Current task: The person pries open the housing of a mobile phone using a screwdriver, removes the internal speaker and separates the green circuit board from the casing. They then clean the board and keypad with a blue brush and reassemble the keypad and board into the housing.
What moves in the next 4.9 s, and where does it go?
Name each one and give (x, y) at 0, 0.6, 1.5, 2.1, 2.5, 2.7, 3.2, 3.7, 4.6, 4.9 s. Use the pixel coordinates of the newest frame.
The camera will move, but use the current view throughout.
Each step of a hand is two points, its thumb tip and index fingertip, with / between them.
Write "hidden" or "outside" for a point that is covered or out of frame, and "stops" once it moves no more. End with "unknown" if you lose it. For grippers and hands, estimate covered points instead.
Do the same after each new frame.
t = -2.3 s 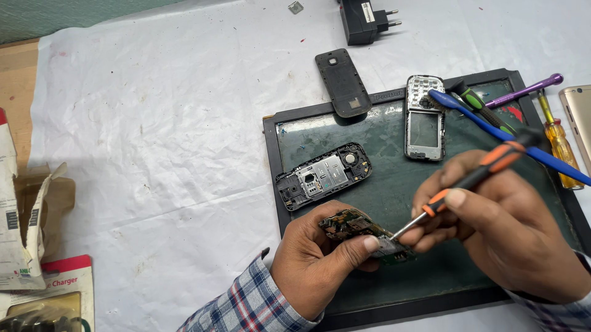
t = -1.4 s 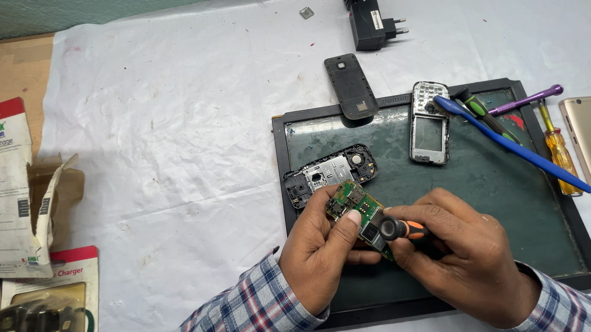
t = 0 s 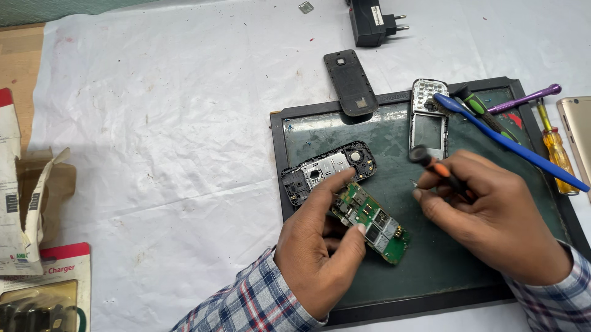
green circuit board: (371, 223) (385, 249) (394, 264) (396, 265) (395, 265) (397, 266) (413, 275) (414, 274) (386, 260) (378, 247)
orange and black screwdriver: (445, 175) (493, 162) (499, 190) (497, 230) (504, 279) (499, 236) (494, 196) (495, 198) (502, 174) (505, 170)
left hand: (357, 229)/(350, 173) (366, 270)/(356, 213) (365, 277)/(385, 250) (375, 275)/(380, 259) (374, 279)/(378, 261) (378, 275)/(383, 262) (385, 294)/(385, 277) (383, 292)/(384, 276) (368, 249)/(365, 225) (373, 254)/(369, 232)
right hand: (425, 202)/(426, 194) (476, 161)/(445, 170) (461, 227)/(447, 210) (452, 258)/(440, 235) (445, 274)/(442, 262) (452, 262)/(438, 244) (468, 226)/(451, 211) (468, 231)/(450, 219) (476, 194)/(452, 186) (469, 190)/(456, 182)

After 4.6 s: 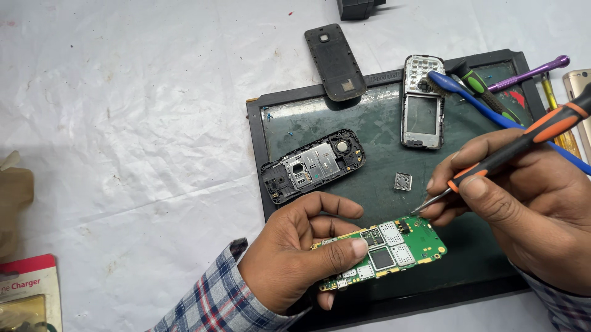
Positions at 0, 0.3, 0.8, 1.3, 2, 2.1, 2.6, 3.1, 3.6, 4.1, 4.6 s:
green circuit board: (379, 254) (370, 241) (372, 223) (365, 200) (326, 165) (324, 165) (328, 168) (385, 224) (380, 224) (371, 222) (368, 226)
orange and black screwdriver: (503, 157) (506, 153) (498, 143) (429, 81) outside outside outside (357, 90) (403, 131) (416, 161) (516, 163)
small square metal shield: outside outside outside outside outside outside (307, 32) (335, 99) (387, 140) (389, 162) (388, 160)
left hand: (359, 244)/(357, 216) (364, 249)/(360, 225) (354, 260)/(362, 208) (358, 236)/(339, 176) (321, 194)/(293, 163) (318, 192)/(293, 169) (326, 194)/(297, 168) (367, 257)/(367, 208) (361, 250)/(367, 192) (358, 253)/(345, 195) (353, 252)/(348, 188)
right hand: (474, 180)/(448, 171) (467, 176)/(453, 167) (463, 159)/(450, 158) (411, 103)/(398, 104) outside outside outside (345, 109)/(352, 94) (396, 153)/(413, 137) (401, 169)/(396, 149) (484, 161)/(447, 155)

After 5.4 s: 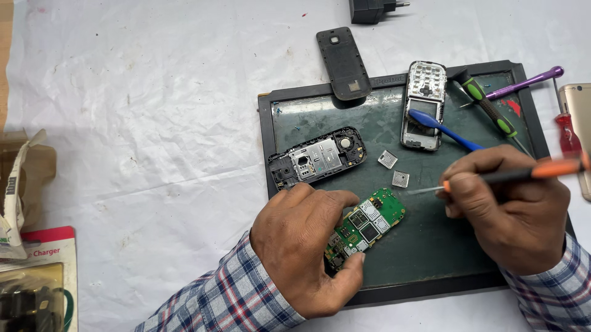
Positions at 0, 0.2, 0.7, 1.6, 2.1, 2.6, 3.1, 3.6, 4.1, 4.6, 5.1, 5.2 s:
orange and black screwdriver: (503, 176) (524, 149) (466, 139) (428, 156) (436, 156) stops
blue toothbrush: (462, 140) (462, 140) (462, 140) (462, 140) (482, 135) (488, 128) (477, 166) (444, 241) (429, 228) (438, 228) (463, 238) (461, 241)
left hand: (351, 261)/(351, 202) (346, 259)/(348, 202) (350, 266)/(358, 216) (352, 283)/(373, 212) (353, 287)/(374, 205) (363, 280)/(377, 190) (362, 272)/(370, 222) (358, 296)/(339, 296) (360, 302)/(337, 296) (358, 310)/(341, 296) (354, 295)/(341, 292) (353, 298)/(348, 283)
right hand: (457, 176)/(452, 177) (488, 151)/(485, 152) (454, 159)/(460, 142) (421, 174)/(441, 160) (474, 139)/(488, 125) (490, 135)/(498, 125) (481, 168)/(480, 163) (457, 250)/(440, 224) (420, 242)/(408, 216) (424, 237)/(414, 213) (452, 248)/(442, 223) (452, 254)/(442, 229)

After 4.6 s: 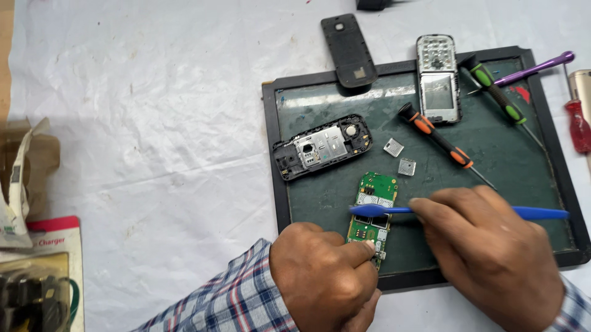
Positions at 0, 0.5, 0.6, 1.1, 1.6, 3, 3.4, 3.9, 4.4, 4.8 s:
blue toothbrush: (448, 211) (474, 221) (472, 225) (434, 212) (441, 230) (431, 225) (443, 240) (424, 246) (425, 250) (432, 242)
left hand: (364, 299)/(346, 285) (360, 285)/(346, 282) (358, 288)/(354, 272) (362, 286)/(347, 278) (361, 288)/(345, 282) (358, 284)/(350, 274) (362, 286)/(348, 283) (368, 288)/(372, 173) stops
right hand: (430, 227)/(420, 203) (459, 238)/(448, 213) (459, 244)/(448, 219) (435, 241)/(413, 214) (443, 252)/(426, 225) (430, 246)/(417, 225) (444, 258)/(428, 233) (430, 267)/(418, 243) (430, 268)/(417, 244) (442, 256)/(428, 235)

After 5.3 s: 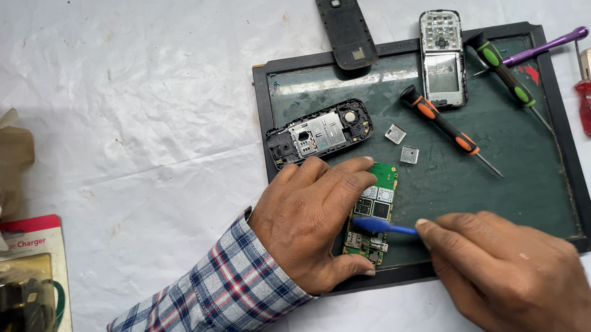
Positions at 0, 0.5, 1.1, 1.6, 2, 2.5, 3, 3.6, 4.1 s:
green circuit board: (372, 212) (372, 213) (373, 212) (373, 213) (373, 213) (386, 235) (370, 214) stops
blue toothbrush: (439, 236) (456, 261) (452, 274) (450, 252) (451, 241) (487, 230) (476, 242) (470, 231) (459, 234)
black phone housing with metal plate: (319, 134) (319, 134) (319, 134) (319, 134) (319, 134) (319, 134) (315, 135) (302, 185) (302, 185)
left hand: (370, 278)/(368, 175) (372, 280)/(369, 177) (355, 272)/(365, 193) (356, 272)/(364, 197) (354, 273)/(361, 198) (381, 271)/(410, 190) (367, 248)/(363, 197) stops
right hand: (435, 246)/(424, 224) (451, 264)/(446, 245) (450, 276)/(445, 261) (448, 260)/(442, 242) (449, 248)/(443, 233) (493, 248)/(485, 215) (479, 251)/(474, 231) (478, 243)/(466, 218) (467, 247)/(455, 224)

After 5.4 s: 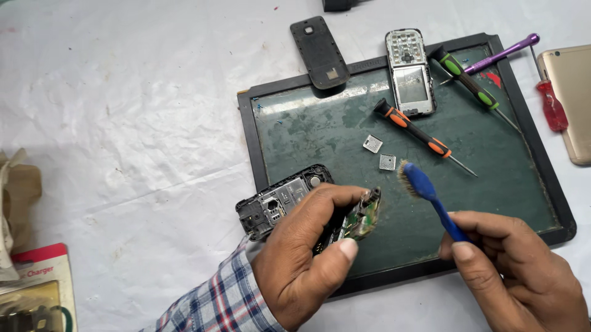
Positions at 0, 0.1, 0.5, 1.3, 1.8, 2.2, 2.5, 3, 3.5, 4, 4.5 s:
green circuit board: (356, 219) (355, 222) (361, 237) (353, 230) (353, 235) (354, 236) (355, 238) (357, 238) (382, 261) (378, 258) (376, 245)
blue toothbrush: (452, 231) (448, 229) (416, 253) (424, 248) (428, 269) (430, 263) (431, 266) (435, 265) (466, 240) (461, 274) (455, 271)
left hand: (346, 244)/(363, 201) (342, 244)/(365, 206) (358, 248)/(373, 205) (354, 241)/(366, 203) (357, 251)/(368, 203) (364, 253)/(373, 200) (367, 260)/(372, 201) (370, 268)/(369, 201) (377, 249)/(382, 209) (391, 290)/(380, 212) (389, 294)/(383, 209)
right hand: (463, 252)/(457, 223) (459, 254)/(452, 228) (429, 270)/(420, 240) (432, 267)/(430, 234) (432, 283)/(425, 252) (437, 277)/(433, 247) (436, 276)/(432, 246) (442, 274)/(438, 244) (466, 247)/(462, 222) (475, 280)/(456, 260) (459, 283)/(444, 251)

